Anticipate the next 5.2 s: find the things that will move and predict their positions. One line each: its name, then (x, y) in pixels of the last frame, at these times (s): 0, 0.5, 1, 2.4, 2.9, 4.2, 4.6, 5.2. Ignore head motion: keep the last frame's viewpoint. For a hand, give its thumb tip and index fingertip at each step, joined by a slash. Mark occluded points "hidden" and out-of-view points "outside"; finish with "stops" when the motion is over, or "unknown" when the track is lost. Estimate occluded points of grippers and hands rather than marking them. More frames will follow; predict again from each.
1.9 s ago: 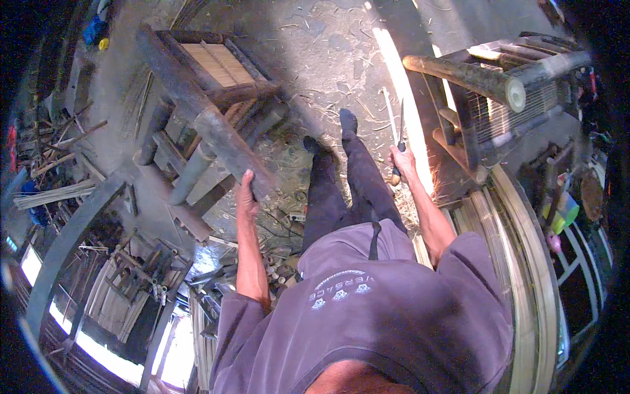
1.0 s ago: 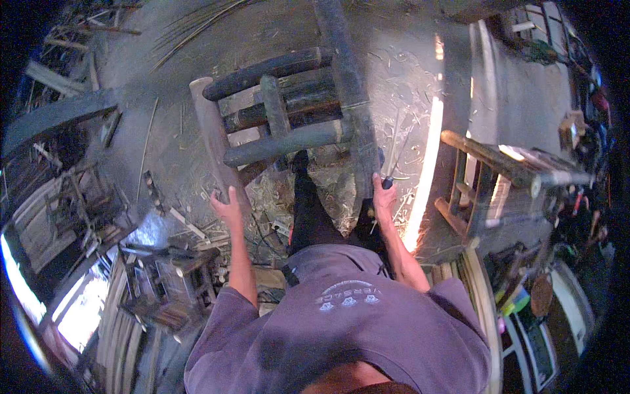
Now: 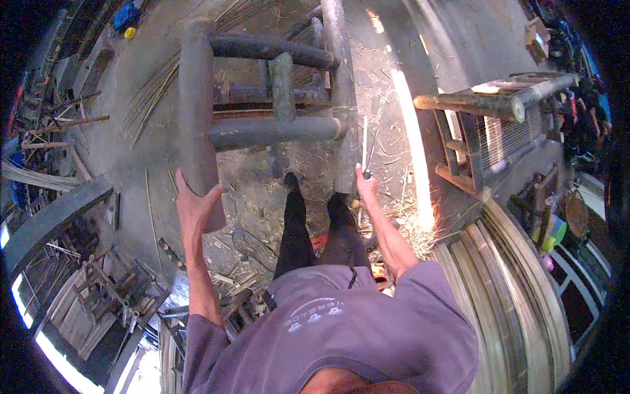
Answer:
dark bamboo chair: (276, 94) (259, 105) (250, 124) (258, 137) stops
machete with a dark handle: (370, 163) (316, 190) (319, 199) (340, 257) (337, 272) (329, 170) (311, 172) (295, 175)
thin pale bamboo strip: (365, 145) (313, 181) (297, 190) (304, 252) (305, 277) (309, 185) stops
left hand: (217, 186)/(181, 170) (187, 171)/(157, 133) (171, 194)/(155, 165) (236, 234)/(221, 224) (299, 306)/(298, 305) (268, 172)/(268, 163) (273, 168)/(267, 161) (278, 162)/(270, 154)
right hand: (357, 166)/(359, 183) (307, 189)/(302, 201) (312, 207)/(313, 215) (333, 270)/(347, 268) (349, 298)/(354, 292) (333, 187)/(337, 181) (317, 184)/(312, 172) (296, 179)/(292, 166)

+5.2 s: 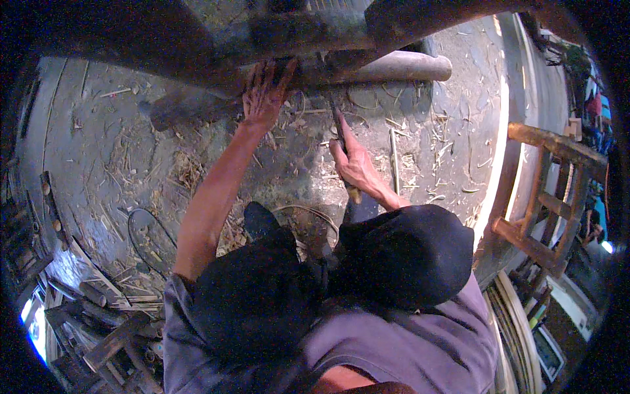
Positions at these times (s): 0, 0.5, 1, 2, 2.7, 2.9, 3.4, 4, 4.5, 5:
machete with a dark handle: (339, 128) (343, 118) (331, 116) (367, 147) (387, 158) (390, 155) (366, 154) (323, 119) (378, 165) (379, 163)
left hand: (295, 92)/(295, 60) (294, 91)/(294, 62) (300, 92)/(298, 56) (316, 93)/(310, 55) (297, 105)/(290, 77) (293, 95)/(286, 63) (290, 93)/(289, 63) (288, 91)/(287, 62) (324, 127)/(336, 108) (313, 88)/(314, 59)
right hand: (335, 139)/(343, 104) (333, 140)/(342, 105) (326, 144)/(335, 110) (366, 185)/(371, 156) (386, 184)/(400, 160) (392, 181)/(406, 159) (368, 181)/(372, 159) (330, 152)/(330, 141) (374, 184)/(377, 171) (375, 178)/(378, 165)

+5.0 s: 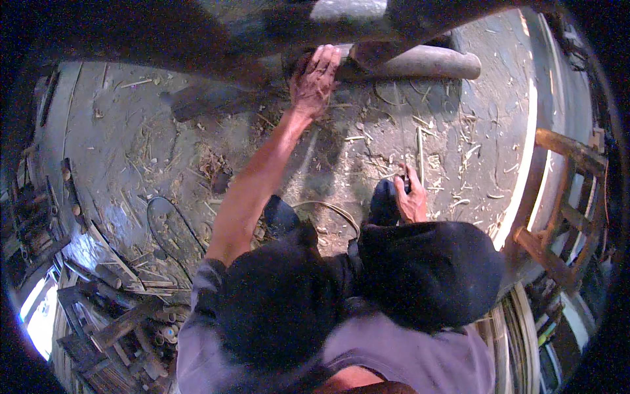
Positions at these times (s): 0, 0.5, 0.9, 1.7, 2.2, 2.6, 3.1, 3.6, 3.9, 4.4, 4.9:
machete with a dark handle: (404, 163) (408, 159) (431, 155) (445, 155) (447, 160) (447, 160) (447, 160) (447, 160) (447, 160) (446, 152) (450, 158)
thin pale bamboo strip: (421, 163) (421, 163) (421, 163) (421, 163) (430, 171) (418, 163) (382, 150) (351, 160) (349, 162) (356, 167) (356, 167)
left hand: (338, 82)/(339, 51) (336, 79)/(340, 53) (336, 77)/(341, 53) (332, 109)/(335, 80) (342, 120)/(344, 96) (338, 157)/(339, 147) (346, 173)/(342, 168) (328, 124)/(321, 106) (321, 90)/(307, 60) (323, 129)/(318, 108) (348, 143)/(347, 128)
right hand: (399, 177)/(403, 164) (406, 180)/(408, 161) (425, 181)/(433, 171) (443, 179)/(455, 169) (419, 175)/(423, 173) (409, 165)/(407, 160) (389, 156)/(389, 149) (359, 163)/(357, 155) (357, 164)/(356, 158) (435, 167)/(449, 150) (445, 181)/(459, 156)

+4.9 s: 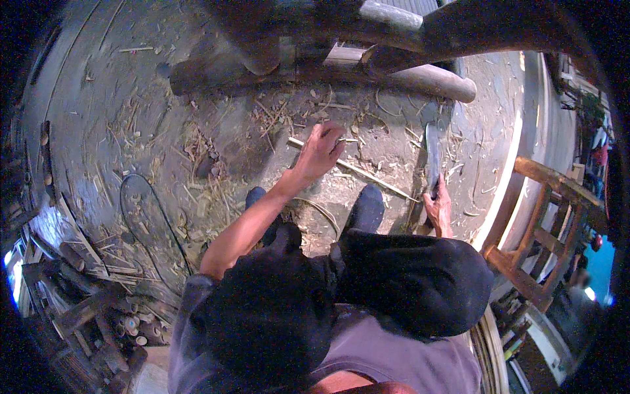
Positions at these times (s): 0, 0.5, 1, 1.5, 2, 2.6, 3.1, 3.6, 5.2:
machete with a dark handle: (434, 172) (383, 130) (381, 104) (394, 125) (392, 113) (397, 163) (398, 164) (397, 164) (341, 113)
left hand: (342, 144)/(343, 130) (361, 99)/(368, 116) (354, 79)/(364, 87) (370, 100)/(370, 102) (371, 93)/(377, 96) (324, 131)/(327, 132) (257, 112)/(249, 105) (272, 34)/(215, 7) (279, 27)/(216, 5)
right hand: (426, 194)/(443, 172) (402, 162)/(394, 122) (405, 130)/(387, 95) (415, 154)/(402, 113) (412, 144)/(402, 104) (404, 195)/(409, 163) (404, 191)/(411, 166) (405, 191)/(410, 166) (343, 141)/(345, 132)

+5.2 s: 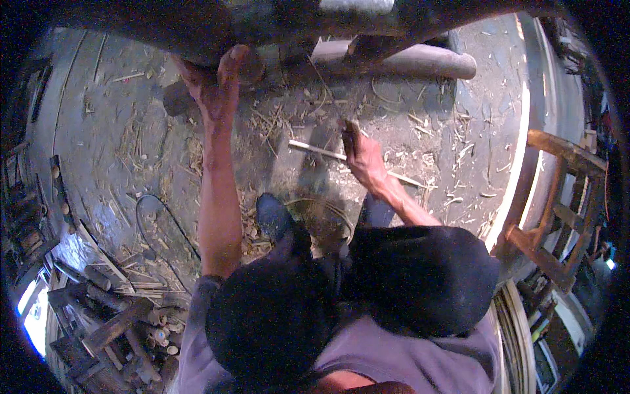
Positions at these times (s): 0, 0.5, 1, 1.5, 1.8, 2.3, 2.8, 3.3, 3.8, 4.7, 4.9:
machete with a dark handle: (338, 108) (337, 111) (340, 112) (336, 112) (337, 108) (338, 111) (329, 111) (362, 130) (363, 119) (376, 135) (389, 144)
left hand: (249, 37)/(185, 28) (250, 41)/(185, 29) (244, 42)/(184, 30) (244, 38)/(190, 24) (251, 38)/(186, 23) (238, 47)/(185, 33) (237, 47)/(184, 36) (246, 80)/(197, 80) (322, 79)/(315, 47) (336, 82)/(332, 44) (339, 77)/(339, 44)
right hand: (344, 137)/(346, 127) (345, 137)/(344, 123) (343, 135)/(342, 123) (338, 140)/(342, 138) (341, 133)/(341, 125) (341, 134)/(344, 130) (338, 136)/(339, 132) (363, 151)/(360, 146) (364, 140)/(359, 136) (376, 156)/(369, 154) (387, 162)/(381, 156)

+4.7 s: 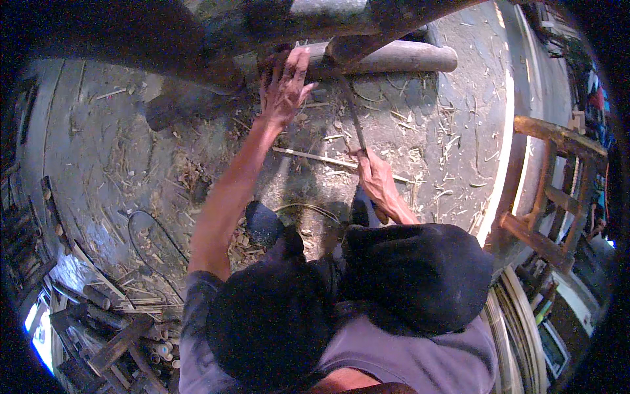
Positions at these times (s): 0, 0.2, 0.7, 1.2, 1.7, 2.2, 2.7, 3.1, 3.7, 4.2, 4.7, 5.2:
dark bamboo chair: (281, 21) (281, 21) (281, 21) (281, 21) (281, 23) (286, 20) outside outside hidden hidden hidden hidden
machete with a dark handle: (359, 135) (373, 143) (376, 142) (396, 140) (403, 147) stops
left hand: (317, 85)/(309, 48) (319, 80)/(317, 47) (310, 97)/(312, 68) (258, 123)/(232, 110) (238, 74)/(213, 64) (250, 88)/(220, 69) (154, 48)/(116, 43) unknown
right hand: (362, 155)/(355, 154) (372, 161)/(366, 156) (380, 168)/(380, 159) (403, 162)/(413, 145) (358, 90)/(383, 56) (367, 62)/(376, 48) outside unknown

